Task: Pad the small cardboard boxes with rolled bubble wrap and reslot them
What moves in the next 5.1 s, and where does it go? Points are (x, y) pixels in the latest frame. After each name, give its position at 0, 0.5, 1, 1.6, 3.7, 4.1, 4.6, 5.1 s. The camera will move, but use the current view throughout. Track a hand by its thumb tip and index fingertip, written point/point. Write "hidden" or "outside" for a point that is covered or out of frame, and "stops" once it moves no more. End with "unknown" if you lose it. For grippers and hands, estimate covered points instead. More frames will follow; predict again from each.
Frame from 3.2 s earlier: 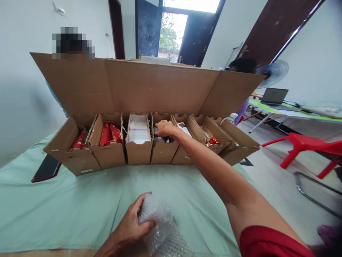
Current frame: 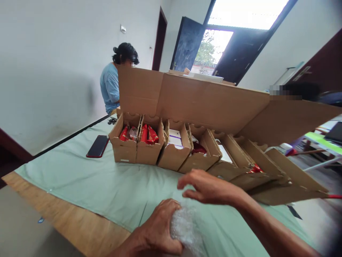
bunch of bubble wrap pieces: (184, 228) (187, 220) (187, 221) (186, 251) (81, 158) (84, 155) (88, 164) (88, 164)
left hand: (180, 249)/(182, 218) (182, 247)/(182, 210) (180, 243)/(181, 210) (178, 248)/(181, 216) (75, 160)/(47, 151) (71, 160)/(60, 154) (66, 186)/(30, 173) (127, 211)/(122, 190)
right hand: (179, 182)/(176, 183) (128, 143)/(124, 143) (128, 139)/(127, 141) (208, 197)/(207, 198) (111, 167)/(108, 159) (87, 171)/(91, 157) (108, 198)/(103, 188) (276, 228)/(264, 212)

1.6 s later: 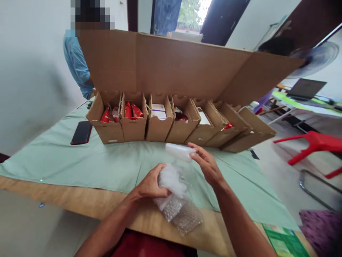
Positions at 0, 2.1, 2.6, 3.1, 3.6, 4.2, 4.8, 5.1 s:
bunch of bubble wrap pieces: (175, 194) (68, 146) (70, 143) (78, 151) stops
cardboard box with Super Meal carton: (252, 132) (252, 132) (252, 132) (252, 132) (252, 132) (236, 143) (225, 151) (218, 151)
left hand: (168, 192)/(169, 172) (59, 148)/(22, 145) (56, 150)/(41, 146) (56, 171)/(9, 166) (124, 179)/(114, 164) (132, 183)/(132, 175) (156, 187)/(158, 179) (190, 178)/(188, 155)
right hand: (189, 152)/(189, 154) (101, 148)/(96, 142) (78, 156)/(77, 144) (104, 174)/(97, 166) (239, 163)/(232, 155) unknown

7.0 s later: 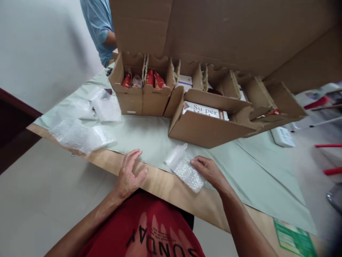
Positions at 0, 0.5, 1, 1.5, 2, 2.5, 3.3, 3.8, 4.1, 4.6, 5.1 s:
bunch of bubble wrap pieces: (85, 123) (85, 123) (87, 123) (83, 128) (90, 116) (90, 121) (68, 120) (93, 123) stops
large bubble wrap sheet: hidden hidden hidden hidden hidden hidden (92, 109) (182, 165) (187, 173) (181, 173) (186, 173)
small bubble wrap piece: (185, 168) (194, 182) (147, 141) (108, 108) stops
left hand: (144, 167)/(141, 152) (169, 164)/(174, 165) (81, 137)/(66, 129) (49, 118)/(40, 114) (90, 105)/(86, 96) (77, 130)/(61, 120) (72, 123)/(72, 118) (111, 144)/(108, 130) (168, 171)/(175, 163) (167, 190)/(172, 173) (165, 175)/(163, 168)
right hand: (190, 159)/(194, 166) (194, 168)/(195, 175) unknown

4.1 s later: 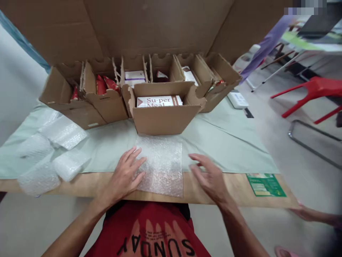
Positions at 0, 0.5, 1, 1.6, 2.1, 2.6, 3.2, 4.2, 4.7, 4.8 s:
large bubble wrap sheet: (159, 166) (158, 167) (160, 166) (160, 162) (166, 163) (162, 167) (162, 170) (174, 171) (176, 167) (176, 167)
left hand: (141, 171)/(146, 161) (148, 189)/(150, 171) (140, 176)/(138, 170) (141, 160)/(138, 155) (139, 163)/(139, 163) (143, 170)/(154, 164) (141, 166)/(141, 147) (175, 209)/(178, 188) (166, 177)/(171, 171) (166, 175)/(170, 167)
right hand: (190, 165)/(187, 157) (193, 186)/(175, 181) (184, 172)/(183, 179) (177, 157)/(182, 151) (196, 166)/(190, 165) (178, 170)/(170, 167) (181, 167)/(182, 168) (189, 198)/(179, 189) (188, 183)/(186, 180) (190, 183)/(190, 177)

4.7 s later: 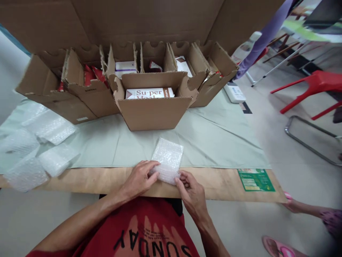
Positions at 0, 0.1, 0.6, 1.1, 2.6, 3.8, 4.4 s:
large bubble wrap sheet: (167, 161) (166, 162) (165, 159) (167, 156) (185, 86) (180, 91) (179, 95)
left hand: (156, 172)/(161, 165) (156, 170)/(161, 162) (157, 176)/(161, 163) (158, 157)/(160, 151) (154, 164)/(162, 152) (153, 167)/(164, 157) (154, 167)/(164, 159)
right hand: (178, 178)/(176, 175) (180, 177)/(180, 171) (173, 177)/(164, 171) (173, 170)/(169, 161) (192, 80)/(200, 83) (177, 94)/(178, 90) (179, 97)/(175, 96)

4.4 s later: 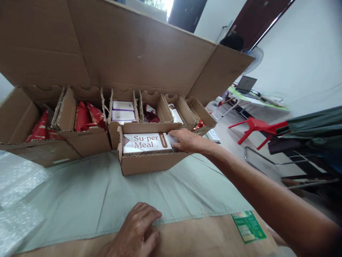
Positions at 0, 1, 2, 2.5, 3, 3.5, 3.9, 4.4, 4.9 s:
large bubble wrap sheet: (173, 141) (179, 155) (218, 180) (241, 169) (262, 197) (266, 190) hidden hidden hidden
cardboard box with Super Meal carton: (152, 150) (157, 162) (193, 190) (229, 192) (242, 185) (242, 183) (244, 161) (222, 133) (220, 127)
left hand: (151, 230)/(163, 217) (138, 186)/(128, 167) (166, 231)/(154, 197) (205, 253)/(214, 220) (206, 170)/(207, 149) (204, 169)/(204, 154) (185, 191)/(188, 174) (182, 193)/(189, 184) (182, 193)/(190, 186)
right hand: (174, 144)/(170, 140) (178, 176)/(174, 167) (217, 203)/(211, 185) (261, 181)/(247, 168) (235, 227)/(260, 211) (242, 201)/(249, 189) (242, 173)/(275, 175) (212, 142)/(235, 140) (218, 141)/(222, 132)

